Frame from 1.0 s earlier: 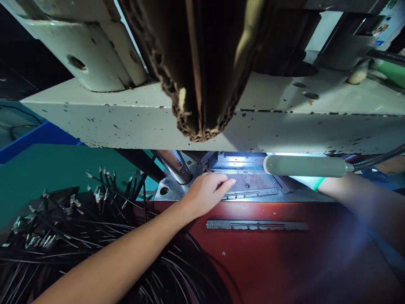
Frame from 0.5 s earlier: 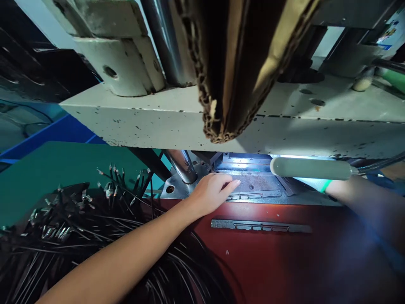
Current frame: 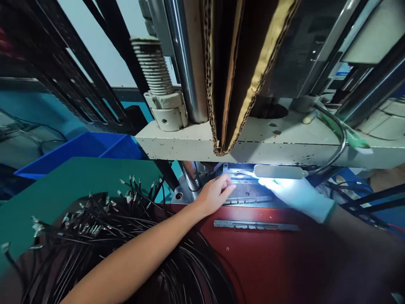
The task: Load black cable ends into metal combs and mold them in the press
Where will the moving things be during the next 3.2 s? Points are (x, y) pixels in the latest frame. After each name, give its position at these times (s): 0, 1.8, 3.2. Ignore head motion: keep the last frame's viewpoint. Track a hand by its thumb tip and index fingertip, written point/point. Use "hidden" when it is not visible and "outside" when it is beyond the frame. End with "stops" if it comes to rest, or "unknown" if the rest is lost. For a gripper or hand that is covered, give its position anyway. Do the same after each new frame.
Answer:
left hand: (235, 186)/(231, 189) (232, 197)/(228, 199) (329, 209)/(330, 204)
right hand: (263, 178)/(257, 177) (381, 187)/(372, 186) (375, 197)/(361, 188)

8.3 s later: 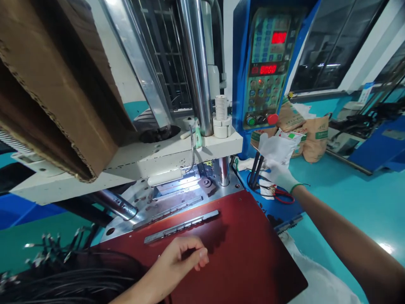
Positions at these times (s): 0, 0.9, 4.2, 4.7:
left hand: (212, 250)/(206, 268) (205, 255)/(200, 274) unknown

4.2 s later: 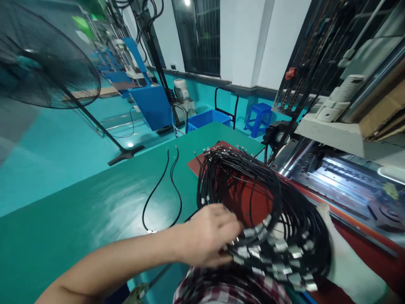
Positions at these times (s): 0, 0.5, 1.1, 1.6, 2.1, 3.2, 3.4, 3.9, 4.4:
large bundle of black cables: (285, 236) (272, 237) (255, 253) (250, 255) (255, 258) (246, 237) (213, 238) stops
small bunch of black cables: hidden hidden hidden hidden hidden hidden (198, 188) (192, 192) (193, 198)
left hand: (239, 255)/(237, 241) (236, 263)/(240, 245) (224, 249)/(230, 241) (190, 221)/(204, 234) (200, 180)/(206, 179) (207, 157)/(200, 162) (203, 156)/(198, 160) (196, 164)/(191, 169) (201, 166)/(196, 171)

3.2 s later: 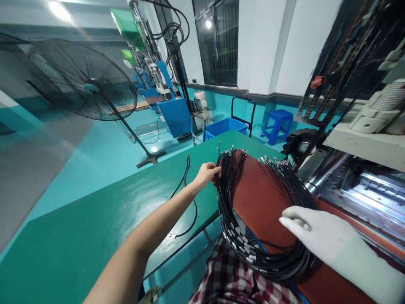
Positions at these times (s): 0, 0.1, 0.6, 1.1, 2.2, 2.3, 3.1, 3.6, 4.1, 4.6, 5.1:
large bundle of black cables: (269, 263) (235, 247) stops
small bunch of black cables: hidden (215, 198) (209, 202) (210, 209) (199, 233) (198, 230) (201, 213) (196, 218) (209, 218) (210, 215) (211, 209)
left hand: (225, 167)/(217, 171) (220, 166)/(215, 170) (214, 174)/(208, 178) (219, 177)/(214, 181) (225, 187)/(221, 189) (223, 184)/(218, 189) (217, 168)/(219, 177) (209, 168)/(207, 176) (224, 170)/(220, 173) (232, 181)/(231, 184) (229, 177)/(231, 180)

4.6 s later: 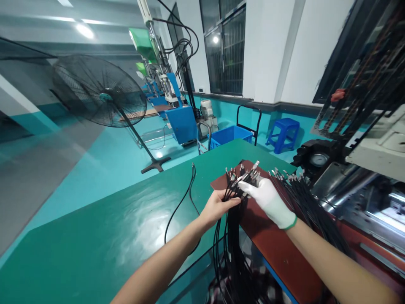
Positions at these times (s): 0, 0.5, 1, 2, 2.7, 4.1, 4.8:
small bunch of black cables: (220, 241) (221, 233) (222, 234) (222, 230) (222, 222) (223, 220) (217, 220)
left hand: (244, 201)/(242, 202) (241, 196)/(242, 197) (245, 191)/(246, 192) (240, 189)/(232, 192) (240, 191)/(240, 191) (240, 186)/(240, 192) (227, 179)/(223, 182)
right hand: (238, 182)/(236, 181) (240, 186)/(240, 183) (248, 176)/(246, 175) (244, 186)/(245, 184) (244, 186)/(246, 180) (250, 181)/(249, 181) (253, 183)/(250, 182)

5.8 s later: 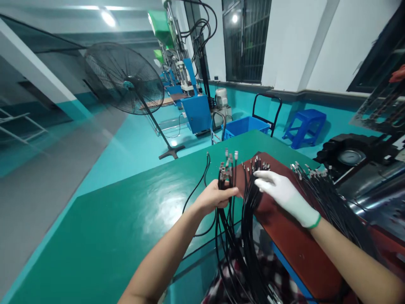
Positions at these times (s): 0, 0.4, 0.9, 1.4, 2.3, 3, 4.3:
small bunch of black cables: (225, 232) (235, 239) (236, 245) (234, 243) (238, 246) stops
left hand: (241, 189)/(237, 195) (262, 205)/(251, 210) (262, 201)/(257, 196) (255, 198)/(252, 204) (262, 211)/(254, 210) (260, 204)/(254, 204) (257, 200)/(253, 203)
right hand: (256, 183)/(253, 176) (254, 192)/(253, 186) (250, 210)/(246, 204) (261, 199)/(261, 195) (260, 199)/(262, 195) (253, 212)/(256, 215) (255, 217)/(258, 222)

